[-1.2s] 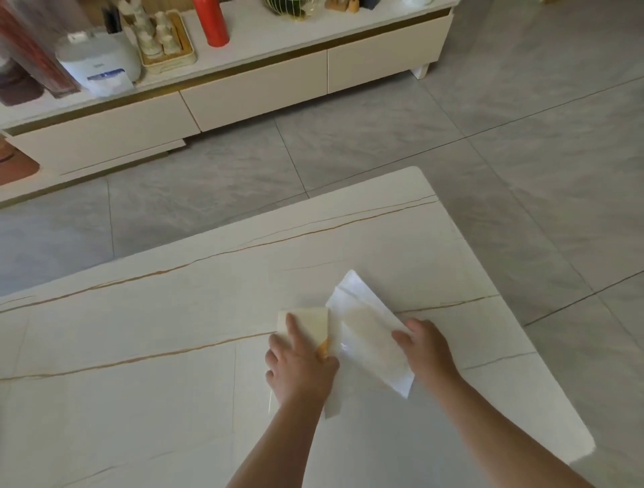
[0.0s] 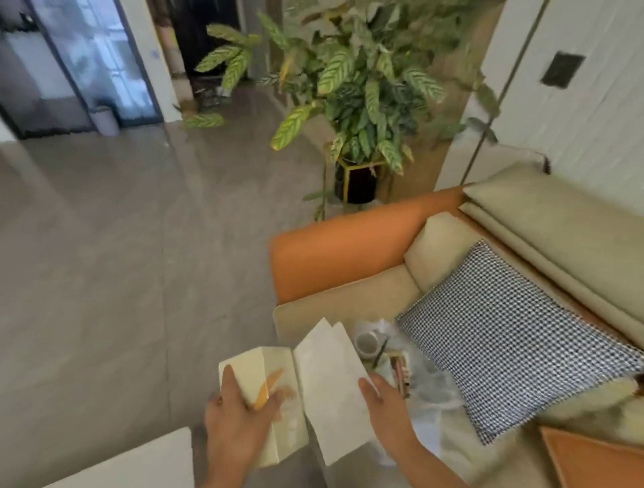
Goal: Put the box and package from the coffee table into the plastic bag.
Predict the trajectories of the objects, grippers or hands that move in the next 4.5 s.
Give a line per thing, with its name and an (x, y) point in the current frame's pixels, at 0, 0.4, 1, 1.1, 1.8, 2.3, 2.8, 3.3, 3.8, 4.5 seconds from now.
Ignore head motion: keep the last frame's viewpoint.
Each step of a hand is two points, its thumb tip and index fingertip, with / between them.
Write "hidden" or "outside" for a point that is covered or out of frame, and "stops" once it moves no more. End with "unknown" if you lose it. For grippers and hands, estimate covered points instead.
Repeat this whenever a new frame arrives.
cream box with orange picture: (264, 402) (368, 363) (392, 336) (396, 335) (402, 367) (405, 385) (416, 373) (412, 370) (428, 363) (429, 362)
flat white package: (335, 390) (424, 384) (422, 366) (418, 364) (401, 344) (401, 344) (401, 344) (401, 344) (402, 336) (405, 339)
white plastic bag with items: (413, 397) (413, 397) (413, 397) (413, 397) (413, 397) (413, 397) (413, 397) (392, 368) (408, 351) (407, 350)
left hand: (285, 388)/(238, 367) (390, 359)/(346, 319) (408, 346)/(394, 303) (411, 347)/(402, 304) (413, 377)/(409, 340) (405, 385)/(417, 359) (403, 348)/(412, 335) (393, 327)/(389, 329) (402, 288)/(400, 296) (422, 301)/(421, 294)
right hand: (361, 380)/(355, 378) (448, 383)/(447, 371) (435, 389)/(442, 386) (427, 389)/(432, 386) (421, 427)/(445, 433) (459, 393)/(461, 390) (430, 372)/(437, 357) (430, 365)/(446, 355) (485, 371)/(485, 365) (445, 348)/(462, 343)

